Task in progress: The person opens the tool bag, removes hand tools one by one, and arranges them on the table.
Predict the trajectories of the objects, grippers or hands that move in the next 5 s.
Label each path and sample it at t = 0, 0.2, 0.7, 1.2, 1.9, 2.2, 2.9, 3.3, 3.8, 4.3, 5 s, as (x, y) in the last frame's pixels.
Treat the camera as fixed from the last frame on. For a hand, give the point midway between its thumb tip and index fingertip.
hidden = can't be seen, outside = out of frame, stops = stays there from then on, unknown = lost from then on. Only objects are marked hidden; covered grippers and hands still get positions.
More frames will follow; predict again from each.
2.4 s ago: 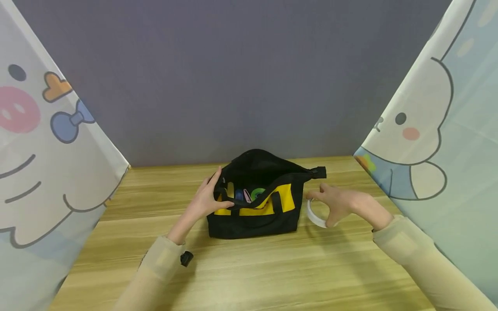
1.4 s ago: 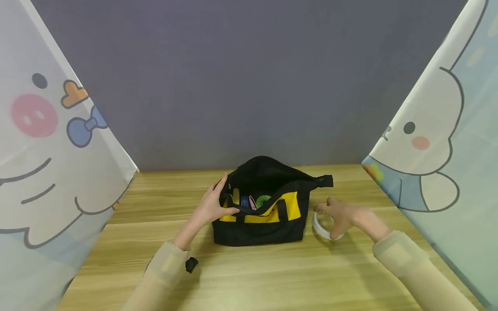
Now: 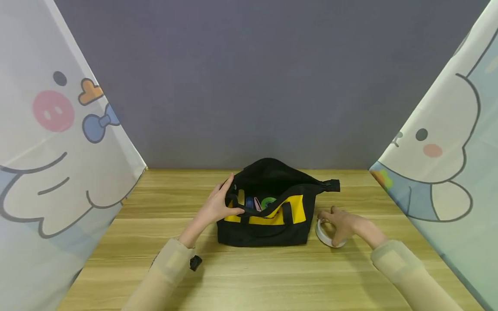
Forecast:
right hand: (331, 238) (331, 239) (330, 240) (331, 234) (316, 207) (292, 191) (257, 196) (256, 200) (263, 205) stops

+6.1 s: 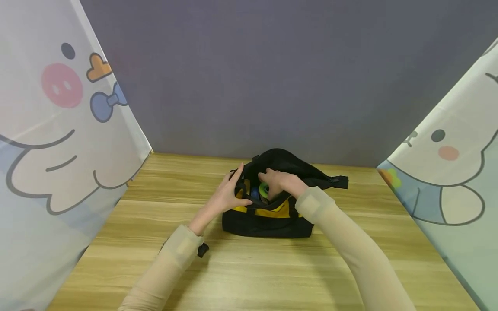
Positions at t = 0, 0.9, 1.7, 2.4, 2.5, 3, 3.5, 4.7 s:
green tape roll: (265, 190) (270, 179) (285, 179) (306, 186) (308, 187) (318, 195) (329, 203) (359, 221)
right hand: (262, 190) (267, 182) (283, 183) (307, 191) (309, 192) (319, 202) (331, 209) (363, 229)

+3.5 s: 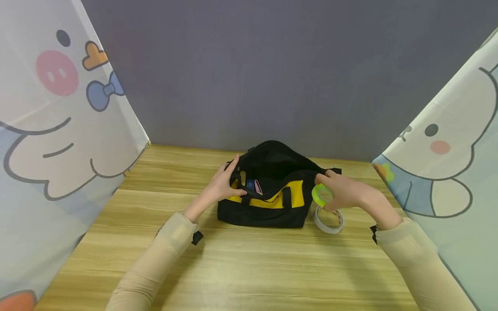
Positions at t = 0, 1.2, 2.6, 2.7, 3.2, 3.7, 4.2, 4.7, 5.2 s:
green tape roll: (322, 194) (351, 213) (352, 219) (352, 219) (351, 220) stops
right hand: (324, 201) (355, 220) (358, 225) (358, 225) (356, 228) (356, 227) (360, 219) (356, 194) (325, 173)

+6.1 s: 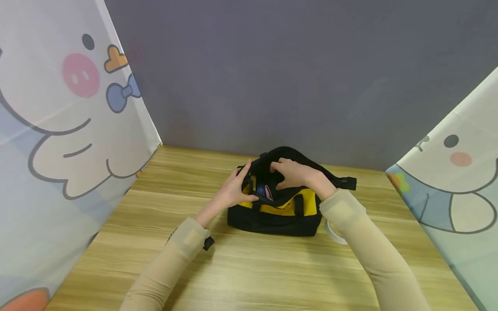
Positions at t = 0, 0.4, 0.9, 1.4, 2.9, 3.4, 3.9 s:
right hand: (274, 183) (265, 190) (265, 194) (264, 196) (272, 190) (273, 192) (277, 202)

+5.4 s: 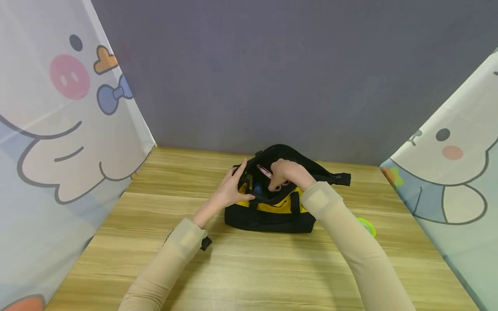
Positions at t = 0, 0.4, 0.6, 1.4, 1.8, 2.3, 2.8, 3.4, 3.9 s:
pink scissors: (269, 175) (271, 173) (272, 174) (277, 176) (281, 180) (287, 186) (296, 194) (313, 212) (328, 227)
right hand: (278, 189) (280, 189) (281, 189) (286, 191) (290, 196) (297, 203) (309, 215) (325, 232) (339, 248)

